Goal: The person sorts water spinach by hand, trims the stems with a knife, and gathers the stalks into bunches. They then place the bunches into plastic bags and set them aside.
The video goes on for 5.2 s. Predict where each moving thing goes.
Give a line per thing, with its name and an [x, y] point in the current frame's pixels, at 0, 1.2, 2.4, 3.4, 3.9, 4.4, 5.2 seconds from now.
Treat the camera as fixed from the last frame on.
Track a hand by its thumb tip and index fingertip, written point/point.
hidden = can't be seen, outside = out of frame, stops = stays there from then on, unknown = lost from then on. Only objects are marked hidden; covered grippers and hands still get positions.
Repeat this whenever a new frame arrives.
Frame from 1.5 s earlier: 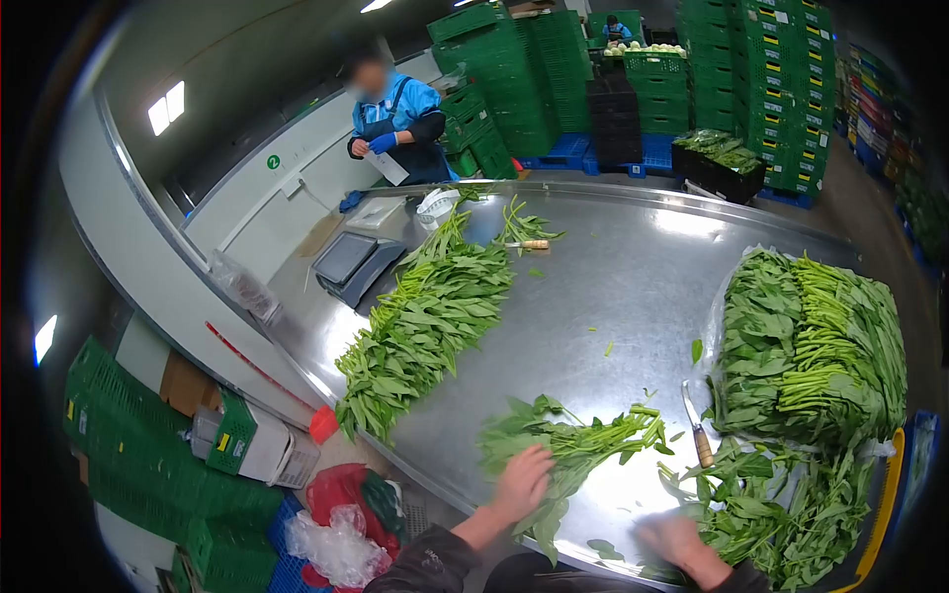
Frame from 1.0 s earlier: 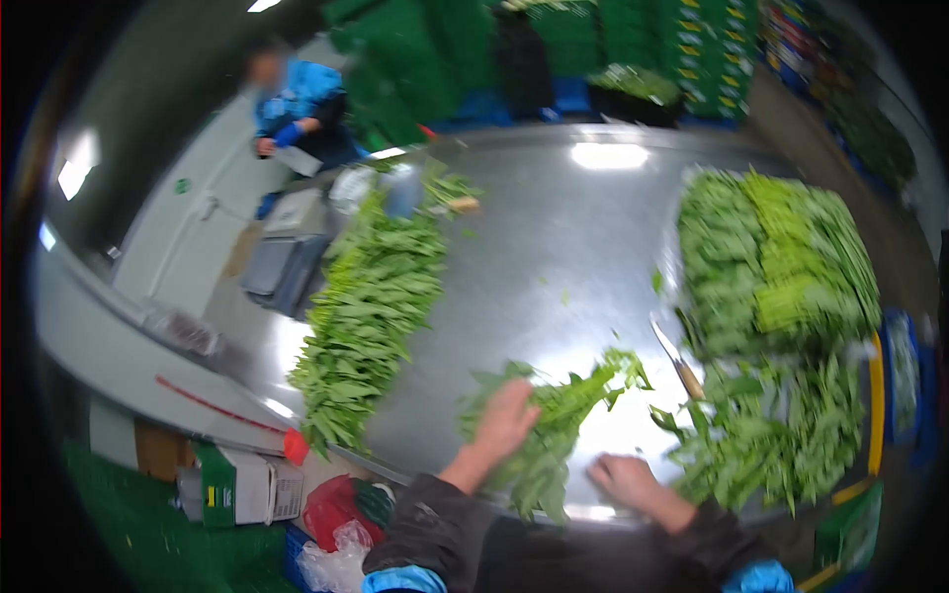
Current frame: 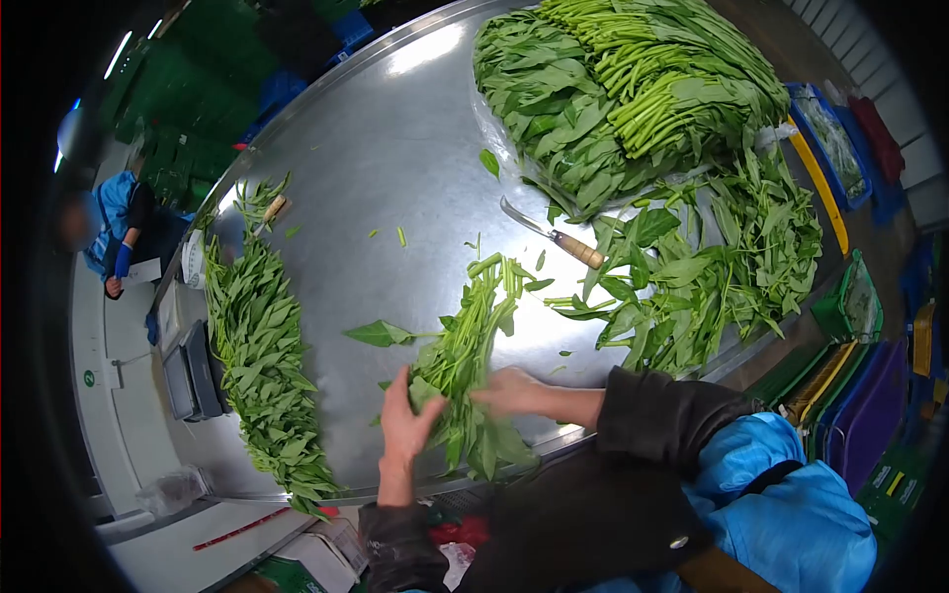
bunch of water spinach: [463, 368] [435, 397] [477, 421] [483, 445] [479, 420] [464, 425] [484, 430]
left hand: [442, 400]/[402, 371] [426, 436]/[421, 400] [423, 463]/[432, 439] [415, 472]/[407, 462] [436, 464]/[407, 462] [432, 459]/[396, 452] [442, 460]/[411, 450]
right hand: [474, 398]/[487, 397] [536, 413]/[533, 411] [538, 323]/[534, 330] [534, 389]/[487, 363] [534, 326]/[533, 338] [508, 410]/[527, 390] [545, 365]/[547, 359]

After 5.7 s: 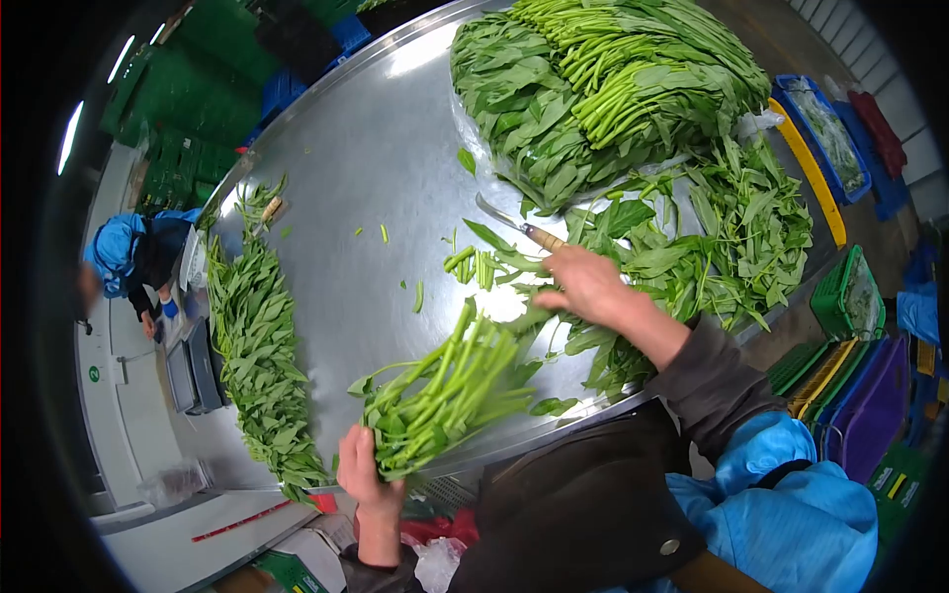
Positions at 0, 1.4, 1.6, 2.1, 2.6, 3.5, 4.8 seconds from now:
bunch of water spinach: [437, 397] [479, 420] [495, 422] [519, 416] [571, 373] [585, 377] [469, 459]
clear plastic bag of water spinach: hidden [825, 233] [825, 233] [825, 233] [825, 233] [909, 225] [630, 154]
left hand: [395, 444]/[364, 428] [446, 447]/[455, 442] [439, 453]/[445, 449] [438, 435]/[466, 424] [483, 399]/[509, 370] [485, 402]/[518, 377] [434, 498]/[431, 485]
right hand: [531, 290]/[546, 277] [588, 257]/[577, 244] [540, 321]/[531, 288] [585, 308]/[576, 309] [775, 336]/[787, 306] [905, 229]/[892, 229] [719, 104]/[709, 131]

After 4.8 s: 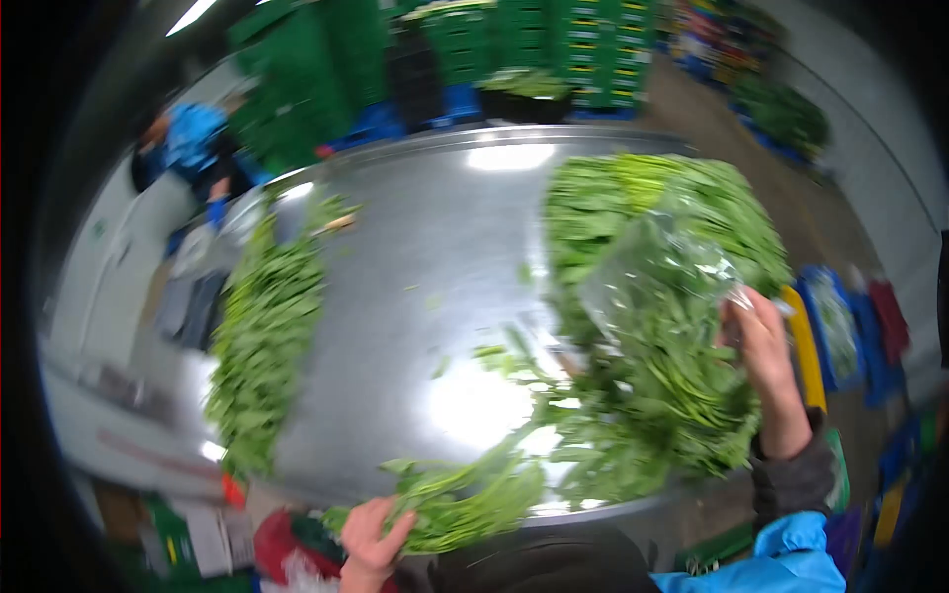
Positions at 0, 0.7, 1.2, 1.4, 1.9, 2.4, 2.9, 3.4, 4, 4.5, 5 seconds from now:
bunch of water spinach: [452, 504] [292, 494] [260, 475] [255, 484] [276, 508] [278, 525] [251, 519] [242, 492] [337, 455] [429, 453] [388, 431]
clear plastic bag of water spinach: [675, 319] [322, 297] [300, 345] [317, 343] [340, 359] [308, 382] [171, 347] [186, 396] stops
left hand: [404, 526]/[412, 513] [278, 512]/[274, 500] [255, 496]/[247, 476] [257, 501]/[246, 480] [278, 531]/[266, 508] [283, 548]/[267, 527] [260, 547]/[243, 525] [244, 513]/[232, 497] [309, 458]/[303, 449] [376, 445]/[381, 432] [358, 460]/[347, 406]
right hand: [735, 297]/[722, 314] [311, 272]/[330, 283] [282, 305]/[296, 314] [294, 312]/[305, 317] [298, 335]/[313, 341] [219, 375]/[231, 373] [134, 366]/[126, 359] [258, 412]/[277, 426] [409, 380]/[405, 385] [511, 424]/[497, 431] [519, 391]/[507, 373]

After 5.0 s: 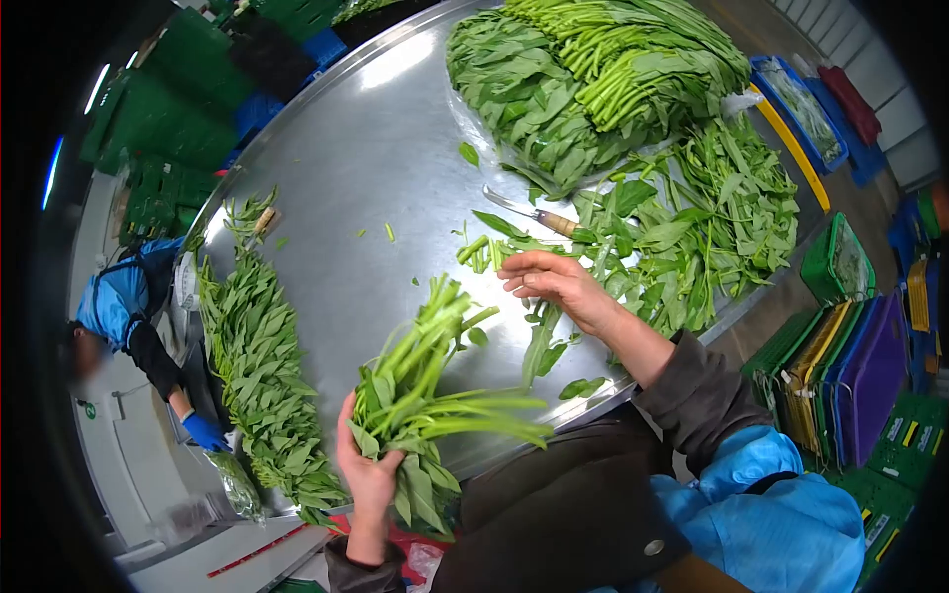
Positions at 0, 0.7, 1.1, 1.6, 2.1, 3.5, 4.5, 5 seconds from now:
bunch of water spinach: [415, 397] [393, 420] [420, 403] [411, 421] [421, 440] [454, 419] stops
left hand: [404, 446]/[360, 397] [394, 479]/[394, 448] [415, 485]/[405, 441] [412, 489]/[400, 441] [422, 483]/[415, 437] [447, 469]/[432, 421] [431, 461]/[408, 410] [428, 463]/[405, 413]
right hand: [527, 279]/[502, 266] [495, 237]/[492, 228] [436, 285]/[431, 283] [468, 268]/[456, 255] [429, 368]/[403, 328] [550, 225]/[517, 245] [476, 319]/[469, 321] [533, 302]/[527, 255]

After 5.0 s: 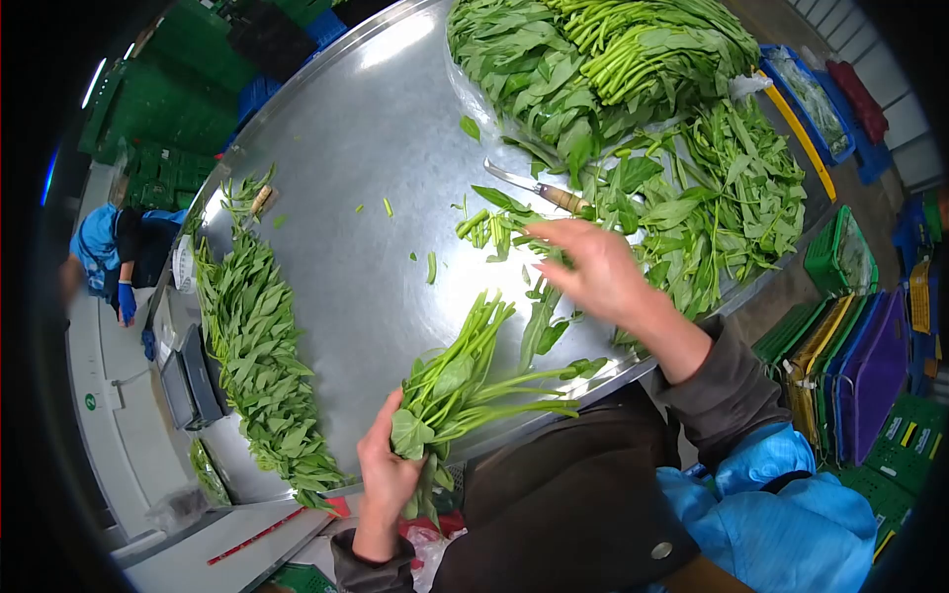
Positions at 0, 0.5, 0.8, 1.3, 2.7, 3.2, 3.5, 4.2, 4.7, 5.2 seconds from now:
bunch of water spinach: [449, 393] [432, 400] [437, 395] [393, 410] [427, 414] [414, 415] [408, 421] [370, 420] [365, 406] [351, 355]
left hand: [423, 444]/[399, 391] [416, 446]/[386, 394] [418, 438]/[386, 387] [398, 461]/[383, 419] [421, 461]/[428, 429] [413, 462]/[426, 430] [409, 465]/[419, 432] [386, 463]/[383, 428] [363, 453]/[353, 411] [335, 389]/[311, 348]
right hand: [534, 273]/[529, 224] [527, 271]/[539, 257] [465, 339]/[472, 356] [526, 255]/[524, 220] [511, 345]/[502, 331] [482, 364]/[458, 352] [519, 224]/[508, 220] [372, 355]/[398, 369] [426, 320]/[434, 333] [489, 318]/[485, 312]

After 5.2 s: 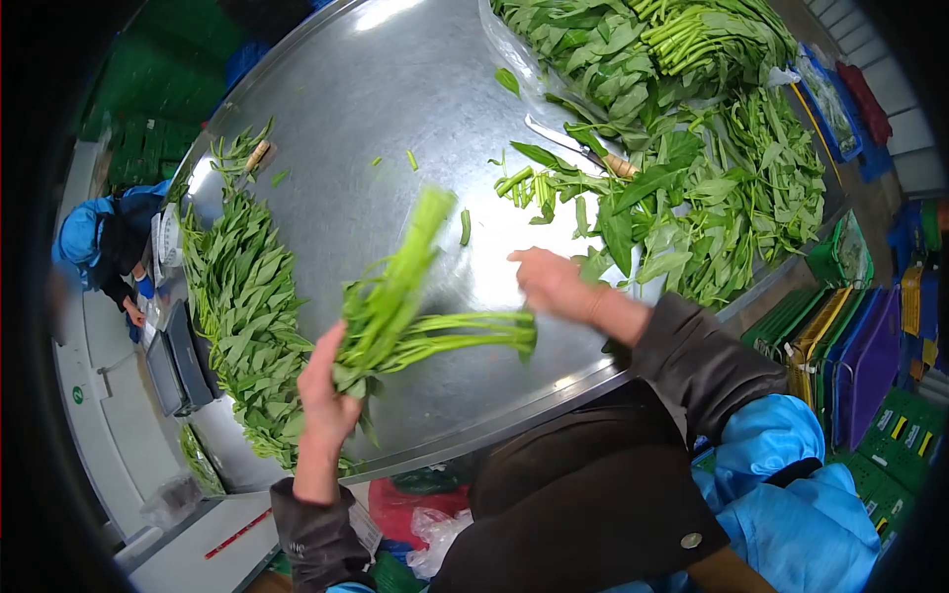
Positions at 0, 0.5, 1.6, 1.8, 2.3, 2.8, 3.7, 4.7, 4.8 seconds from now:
bunch of water spinach: [383, 329] [389, 339] [385, 307] [421, 306] [414, 303] [415, 301] [430, 302] [419, 297] [418, 298]
left hand: [359, 370]/[331, 322] [402, 404]/[359, 341] [446, 372]/[435, 344] [470, 360]/[479, 334] [470, 358]/[477, 334] [472, 359]/[479, 336] [462, 343]/[480, 331] [460, 352]/[475, 337] [460, 352]/[476, 337]
right hand: [531, 285]/[528, 279] [473, 225]/[443, 207] [470, 338]/[459, 321] [501, 332]/[491, 307] [481, 343]/[464, 311] [468, 343]/[467, 330] [541, 298]/[521, 306] [486, 343]/[492, 329] [488, 342]/[494, 329]

